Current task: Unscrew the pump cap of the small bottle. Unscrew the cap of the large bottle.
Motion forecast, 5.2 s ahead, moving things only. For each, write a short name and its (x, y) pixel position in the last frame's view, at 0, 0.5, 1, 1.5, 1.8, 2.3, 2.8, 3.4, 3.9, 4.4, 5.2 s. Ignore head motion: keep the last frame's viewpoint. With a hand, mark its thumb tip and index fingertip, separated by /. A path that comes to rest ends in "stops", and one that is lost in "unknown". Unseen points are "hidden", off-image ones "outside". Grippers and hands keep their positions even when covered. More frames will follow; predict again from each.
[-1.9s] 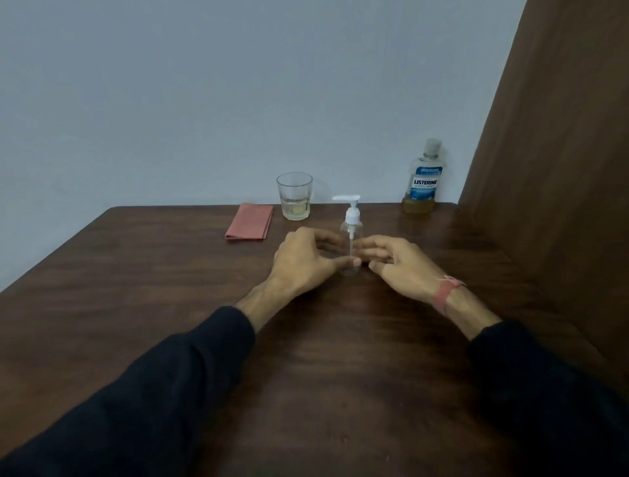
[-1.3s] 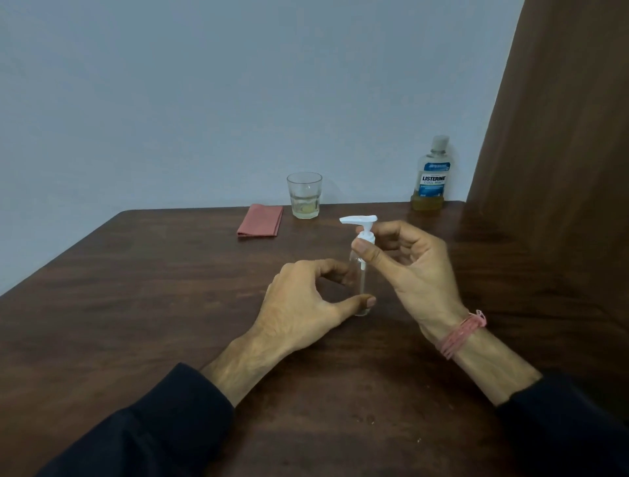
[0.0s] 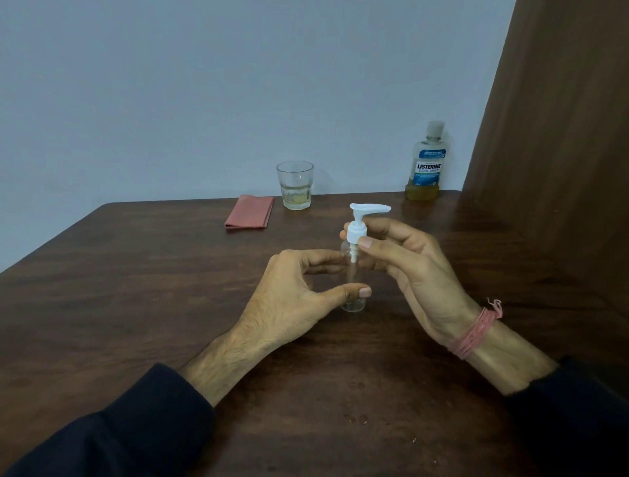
small clear plastic bottle: (354, 277) (355, 276) (356, 277) (357, 274) (349, 270) (339, 263) stops
white pump cap with tube: (357, 235) (357, 233) (358, 234) (407, 179) (435, 166) (410, 233) (401, 263) (397, 267) (401, 271) (400, 278) (400, 278)
left hand: (363, 287)/(351, 257) (365, 286)/(351, 257) (364, 288)/(352, 258) (362, 284)/(350, 254) (356, 280)/(345, 252) (348, 278)/(333, 235) (347, 279)/(333, 242) (349, 280)/(332, 239) (357, 268)/(320, 210) (449, 216)/(463, 175) (429, 178)/(412, 170)
right hand: (364, 240)/(352, 225) (361, 235)/(351, 220) (354, 241)/(356, 214) (407, 191)/(409, 166) (439, 178)/(433, 158) (403, 233)/(405, 234) (388, 267)/(402, 260) (389, 272)/(398, 262) (394, 252)/(408, 256) (453, 184)/(466, 179) (446, 169)/(439, 164)

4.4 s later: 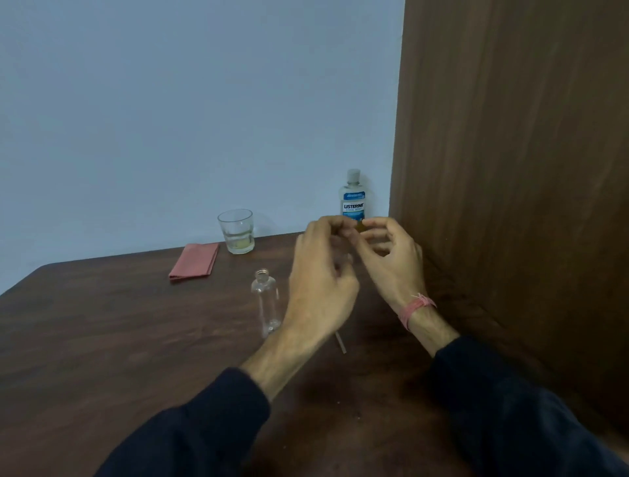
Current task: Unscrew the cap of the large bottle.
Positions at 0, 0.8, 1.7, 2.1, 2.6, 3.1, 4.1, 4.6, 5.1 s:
large Listerine bottle: (353, 208) (354, 206) (379, 264) (389, 287) stops
translucent white bottle cap: (354, 176) (354, 176) (381, 219) (390, 235) (393, 234) (393, 233) (390, 229) (394, 234) (423, 207)
left hand: (349, 258)/(355, 225) (355, 216)/(342, 209) (375, 278)/(365, 259) (385, 300)/(377, 278) (385, 298)/(375, 273) (385, 298)/(370, 271) stops
right hand: (353, 231)/(365, 224) (367, 208)/(362, 203) (405, 234)/(383, 247) (387, 225)/(392, 219) (393, 231)/(392, 217) (384, 238)/(396, 222) (392, 236)/(390, 210) (396, 241)/(395, 217) (423, 217)/(428, 189)

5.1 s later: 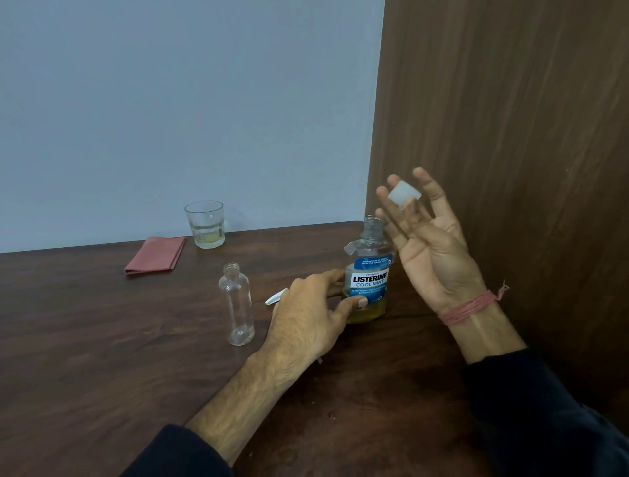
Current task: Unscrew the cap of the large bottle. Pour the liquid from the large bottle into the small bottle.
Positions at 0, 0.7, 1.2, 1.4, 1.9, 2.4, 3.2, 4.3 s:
large Listerine bottle: (368, 278) (361, 275) (361, 275) (359, 275) (351, 278) (291, 237) (301, 245) (303, 244)
translucent white bottle cap: (404, 195) (401, 278) (396, 284) stops
left hand: (363, 293)/(348, 263) (357, 291)/(335, 266) (357, 292)/(333, 268) (356, 288)/(324, 256) (243, 284)/(218, 253) (243, 293)/(219, 270) (246, 286)/(226, 276) (251, 293)/(229, 271)
right hand: (403, 207)/(408, 179) (390, 285)/(406, 252) (387, 257)/(410, 236) (395, 216)/(393, 215) (344, 236)/(344, 217) (257, 233)/(266, 185) (268, 254)/(253, 222) (269, 258)/(250, 232)

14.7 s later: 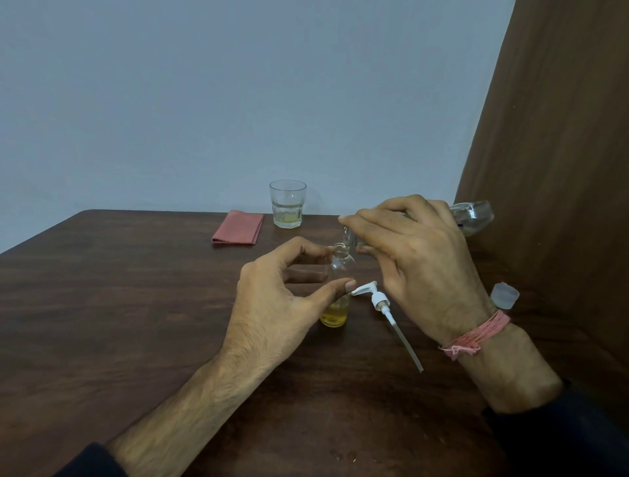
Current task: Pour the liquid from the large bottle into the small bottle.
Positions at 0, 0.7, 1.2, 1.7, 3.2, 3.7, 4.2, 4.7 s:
left hand: (355, 283)/(332, 256) (354, 283)/(333, 255) (354, 284)/(332, 256) (354, 283)/(332, 256) (356, 297)/(328, 246) (356, 299)/(331, 261) (355, 309)/(331, 260) (351, 318)/(334, 266)

